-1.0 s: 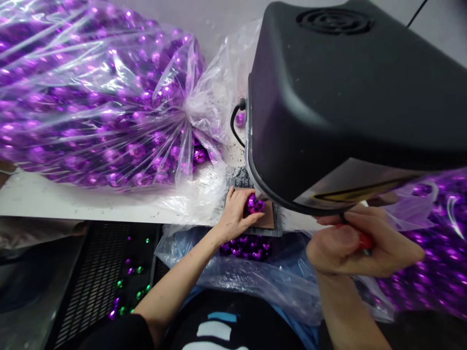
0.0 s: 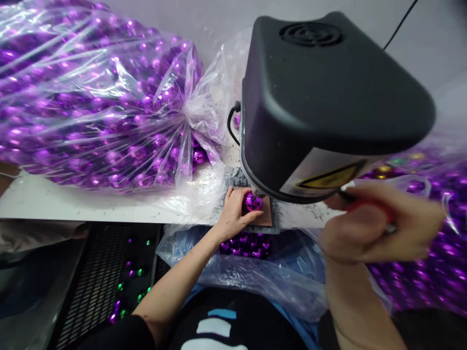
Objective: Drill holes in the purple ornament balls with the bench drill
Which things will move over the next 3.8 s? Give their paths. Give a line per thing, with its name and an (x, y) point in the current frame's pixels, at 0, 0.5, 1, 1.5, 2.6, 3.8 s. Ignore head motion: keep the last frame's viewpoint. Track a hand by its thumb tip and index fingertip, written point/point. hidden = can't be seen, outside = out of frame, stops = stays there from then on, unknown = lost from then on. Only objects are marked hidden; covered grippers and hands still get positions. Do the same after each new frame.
purple ornament ball: (252, 201) (258, 253) hidden hidden hidden hidden
purple ornament ball: (200, 157) (200, 157) (198, 158) (225, 206) (254, 202) (253, 202)
red-grip drill feed lever: (371, 211) (381, 180) (393, 147) (406, 109) (407, 110) (348, 227)
left hand: (261, 209)/(255, 193) (261, 271)/(264, 239) (203, 164)/(203, 159) (223, 203)/(227, 194) (261, 210)/(255, 190) (262, 212)/(259, 196)
right hand: (348, 197)/(334, 186) (383, 92)/(358, 116) (373, 90)/(356, 117) (381, 83)/(357, 118) (385, 87)/(359, 115) (315, 214)/(324, 213)

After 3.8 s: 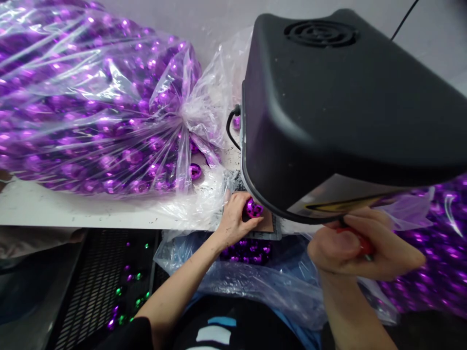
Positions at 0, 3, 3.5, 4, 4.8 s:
purple ornament ball: (195, 172) (194, 177) (194, 197) (204, 207) (234, 220)
red-grip drill feed lever: (358, 240) hidden hidden hidden (432, 115)
left hand: (263, 218)/(260, 201) (204, 176)/(204, 169) (193, 181)/(210, 182) (204, 190)/(223, 193) (241, 223)/(238, 201)

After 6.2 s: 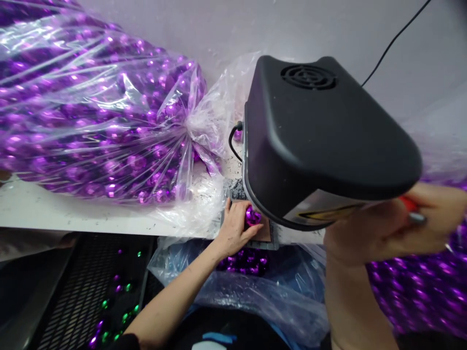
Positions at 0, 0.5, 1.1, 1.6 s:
red-grip drill feed lever: (409, 205) (348, 250) (332, 249) hidden
right hand: (393, 200)/(355, 192) (322, 230)/(319, 230) (314, 238)/(310, 229) (378, 178)/(354, 170)

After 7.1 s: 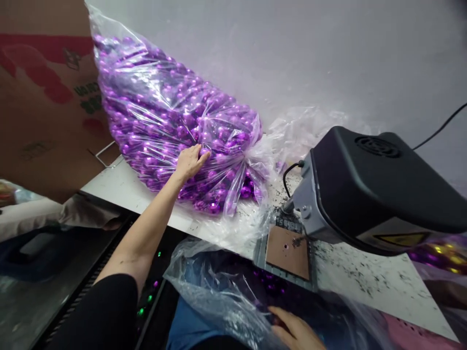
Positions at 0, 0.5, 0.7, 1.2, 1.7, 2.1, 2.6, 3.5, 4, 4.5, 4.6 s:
purple ornament ball: hidden hidden hidden hidden hidden (247, 202) (251, 239) (264, 262) (202, 193) (208, 196) (222, 199)
large knotted clear bag of purple balls: (175, 126) (176, 126) (176, 125) (181, 131) (184, 138) (184, 138) (184, 138) (184, 138) (184, 138) (182, 131) (181, 135)
right hand: (273, 325)/(268, 309) (226, 231)/(233, 210) (215, 231)/(222, 208) (218, 246)/(219, 226) (223, 259)/(229, 246) (237, 263)/(232, 253) (250, 253)/(262, 229) (261, 273)/(268, 245) (245, 246)/(245, 230) (233, 243)/(234, 226) (233, 244)/(230, 227)

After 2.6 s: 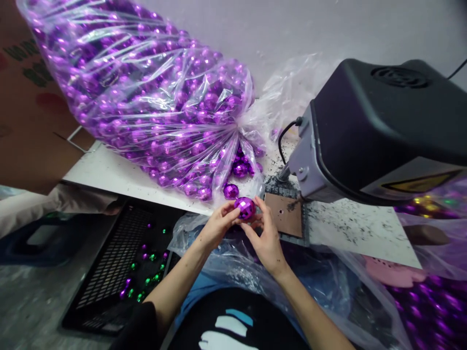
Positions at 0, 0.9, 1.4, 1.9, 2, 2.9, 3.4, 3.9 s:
purple ornament ball: (245, 208) (259, 227) (191, 168) (198, 171) (212, 173) (212, 186) (250, 203) (266, 210)
large knotted clear bag of purple balls: (150, 102) (150, 102) (150, 102) (151, 92) (151, 98) stops
left hand: (241, 208)/(246, 204) (267, 235)/(264, 217) (196, 168)/(191, 165) (202, 167)/(202, 166) (221, 171)/(216, 167) (221, 188)/(215, 178) (246, 197)/(253, 198) (266, 203)/(266, 207)
right hand: (245, 221)/(256, 197) (256, 237)/(263, 212) (240, 215)/(239, 201) (229, 214)/(228, 199) (229, 215)/(225, 200) (243, 195)/(250, 183) (257, 221)/(252, 212) (295, 240)/(283, 235)

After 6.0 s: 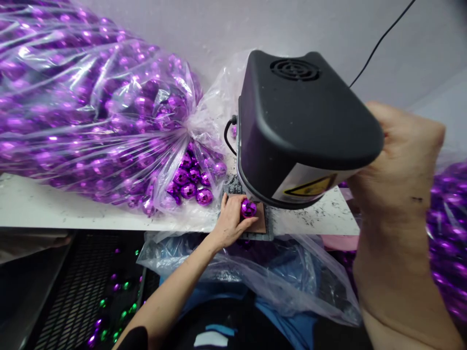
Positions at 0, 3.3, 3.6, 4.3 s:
purple ornament ball: (204, 196) (205, 195) (212, 205) (230, 209)
left hand: (256, 216)/(250, 200) (209, 196)/(206, 185) (205, 200)/(214, 193) (233, 204)/(234, 200)

